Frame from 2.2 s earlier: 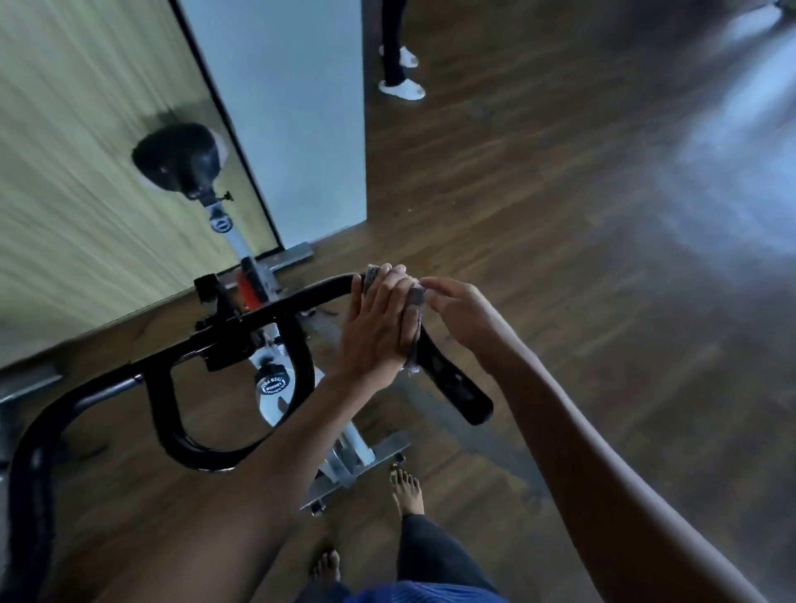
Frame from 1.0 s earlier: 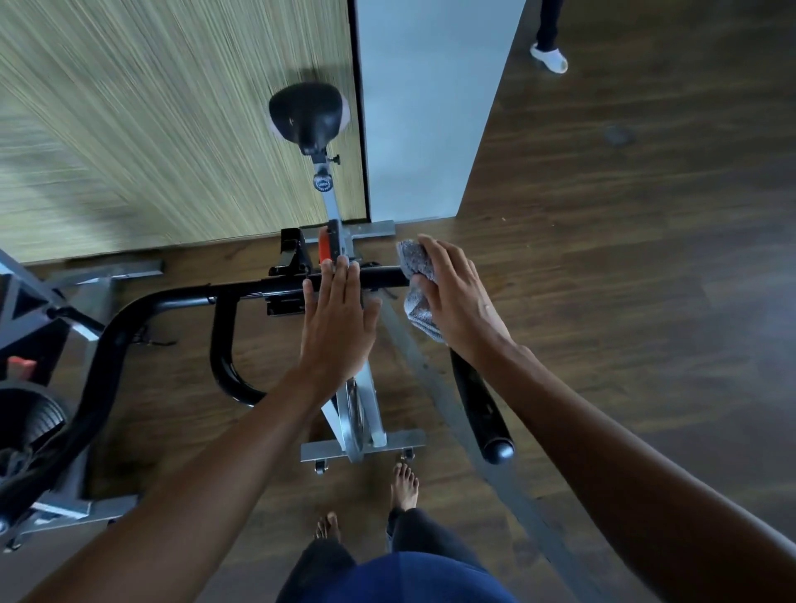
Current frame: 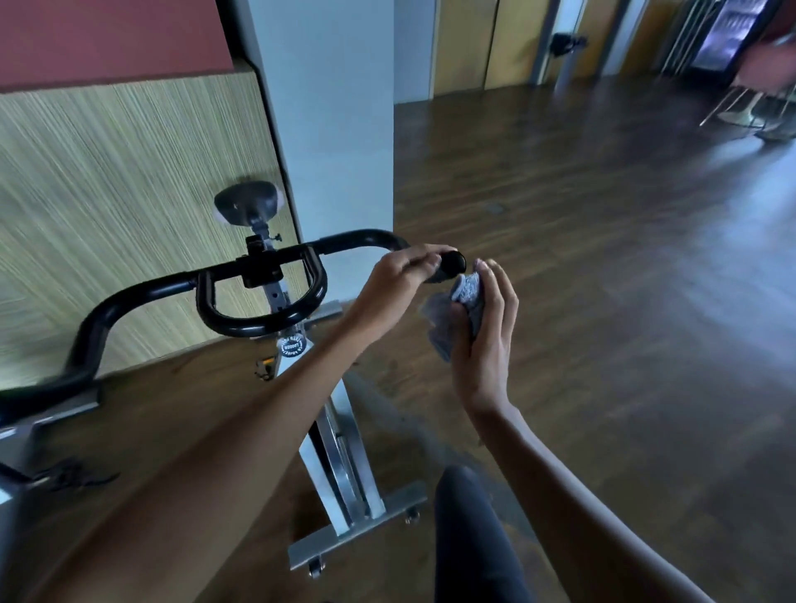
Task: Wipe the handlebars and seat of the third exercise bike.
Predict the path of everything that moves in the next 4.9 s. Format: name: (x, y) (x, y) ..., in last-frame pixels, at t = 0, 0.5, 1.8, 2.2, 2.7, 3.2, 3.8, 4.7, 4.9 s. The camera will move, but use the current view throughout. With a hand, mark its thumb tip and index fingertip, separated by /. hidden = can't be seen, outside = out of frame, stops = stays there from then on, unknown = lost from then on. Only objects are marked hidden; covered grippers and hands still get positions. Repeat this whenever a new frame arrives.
grey cleaning rag: (453, 311) (426, 291) (403, 277) (374, 243) (362, 271) (352, 296) (339, 260) (353, 328) (367, 368)
left hand: (436, 260)/(453, 254) (430, 264)/(450, 278) (309, 270)/(280, 251) (294, 262)/(277, 246) unknown
right hand: (458, 302)/(480, 266) (438, 282)/(482, 259) (406, 267)/(442, 276) (386, 241)/(419, 234) unknown

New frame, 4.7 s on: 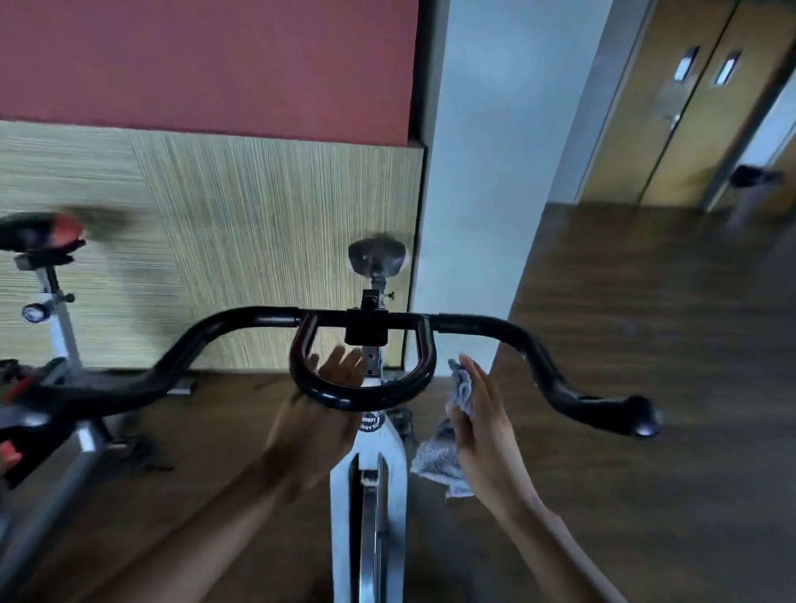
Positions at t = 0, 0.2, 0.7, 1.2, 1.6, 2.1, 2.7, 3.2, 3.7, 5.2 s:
grey cleaning rag: (448, 435) (455, 510) outside outside outside (733, 292) (474, 243) (390, 271) (377, 261) (391, 262)
left hand: (353, 401)/(365, 366) (326, 449)/(338, 426) outside/(519, 576) outside outside (644, 234)/(632, 228) (433, 241)/(422, 239) (376, 268)/(371, 261) (372, 266)/(374, 262) (392, 281)/(381, 257)
right hand: (453, 404)/(458, 357) (461, 456)/(464, 403) outside/(701, 569) outside outside (716, 263)/(703, 245) (461, 230)/(449, 222) (395, 269)/(379, 256) (382, 253)/(368, 252) (398, 264)/(388, 248)

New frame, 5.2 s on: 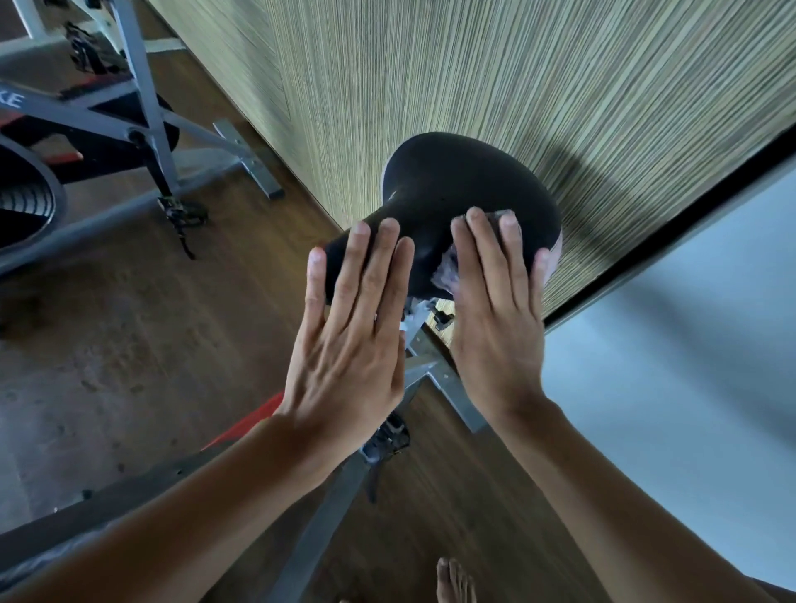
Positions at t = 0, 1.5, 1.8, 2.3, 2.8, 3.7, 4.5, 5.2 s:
grey cleaning rag: (453, 267) (526, 177) (447, 140) (494, 167) (530, 181) (524, 193) (437, 153) (513, 208)
left hand: (386, 324)/(390, 239) (439, 316)/(449, 221) (435, 286)/(432, 213) (423, 234)/(398, 181) (428, 195)/(400, 166) (371, 226)/(354, 204) (371, 246)/(350, 220) (371, 245)/(350, 219)
right hand: (478, 283)/(476, 220) (485, 138)/(449, 146) (398, 124)/(389, 162) (469, 135)/(443, 140) (494, 198)/(480, 166) (454, 215)/(433, 182) (433, 143)/(417, 133) (464, 230)/(449, 193)

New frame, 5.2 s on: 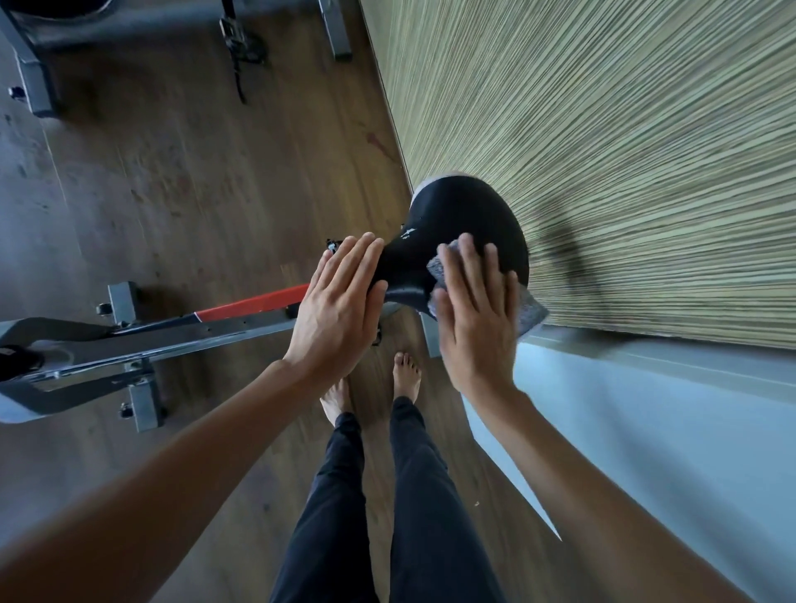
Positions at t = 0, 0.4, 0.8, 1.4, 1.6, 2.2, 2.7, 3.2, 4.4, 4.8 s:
grey cleaning rag: (488, 288) (476, 230) (467, 283) (404, 264) (384, 266) (375, 244) (430, 234) (450, 216) (366, 278) (339, 287)
left hand: (375, 277)/(371, 242) (375, 276)/(371, 241) (360, 268)/(358, 230) (467, 242)/(420, 213) (435, 255)/(395, 223) (439, 276)/(440, 219) (485, 240)/(501, 193) (469, 184)/(467, 146) (388, 250)/(403, 216) (371, 250)/(395, 228)
right hand: (445, 289)/(452, 249) (477, 217)/(485, 182) (421, 237)/(441, 205) (491, 229)/(486, 206) (484, 233)/(485, 203) (514, 224)/(507, 205) (518, 229)/(518, 213) (482, 225)/(502, 202) (477, 226)/(496, 197) (476, 226)/(494, 197)

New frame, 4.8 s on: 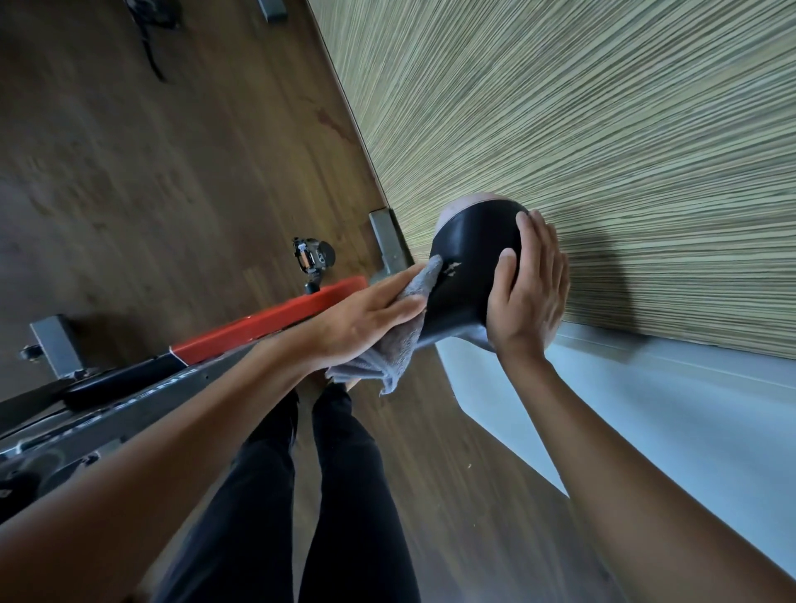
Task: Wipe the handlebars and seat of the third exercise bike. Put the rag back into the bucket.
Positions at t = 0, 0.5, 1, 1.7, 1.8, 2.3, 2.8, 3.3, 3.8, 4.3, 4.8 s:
grey cleaning rag: (392, 338) (413, 320) (500, 257) (482, 271) (488, 281) (508, 280) (503, 280) (490, 407) outside outside hidden
left hand: (427, 297)/(440, 265) (428, 319)/(422, 273) (530, 303)/(532, 243) (451, 306)/(441, 262) (451, 313)/(443, 264) (452, 329)/(449, 277) (453, 330)/(451, 277) (353, 497)/(343, 444) outside outside unknown
right hand: (516, 252)/(528, 218) (514, 250)/(528, 218) (567, 255)/(559, 229) (474, 261)/(490, 228) (481, 266)/(493, 225) (508, 273)/(529, 233) (502, 283)/(523, 245) (473, 403)/(470, 337) outside outside unknown

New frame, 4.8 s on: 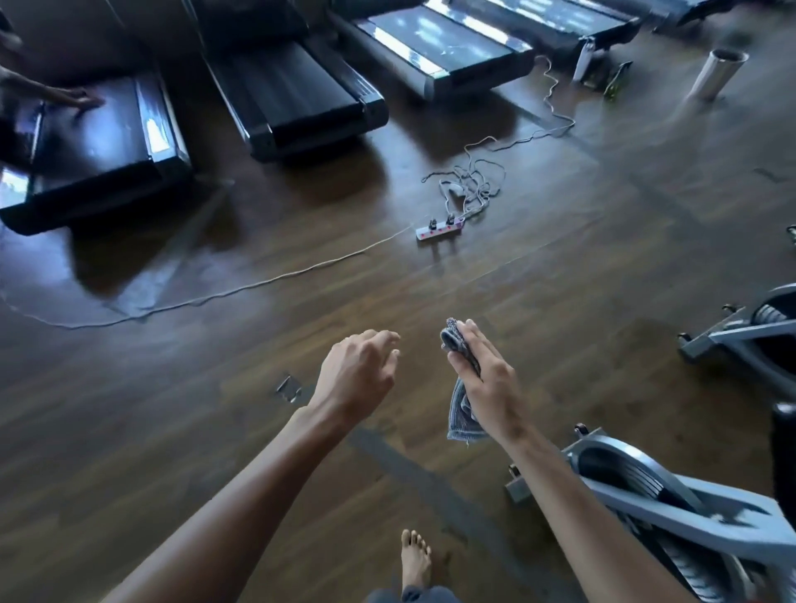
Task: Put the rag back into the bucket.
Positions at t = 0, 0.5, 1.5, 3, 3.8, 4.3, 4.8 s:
grey cleaning rag: (461, 383) (453, 229) (627, 90) outside outside outside outside
left hand: (395, 349)/(398, 335) (411, 193)/(417, 191) (604, 56)/(608, 59) outside outside outside outside
right hand: (449, 354)/(455, 324) (448, 199)/(456, 181) (632, 70)/(641, 61) outside outside outside outside

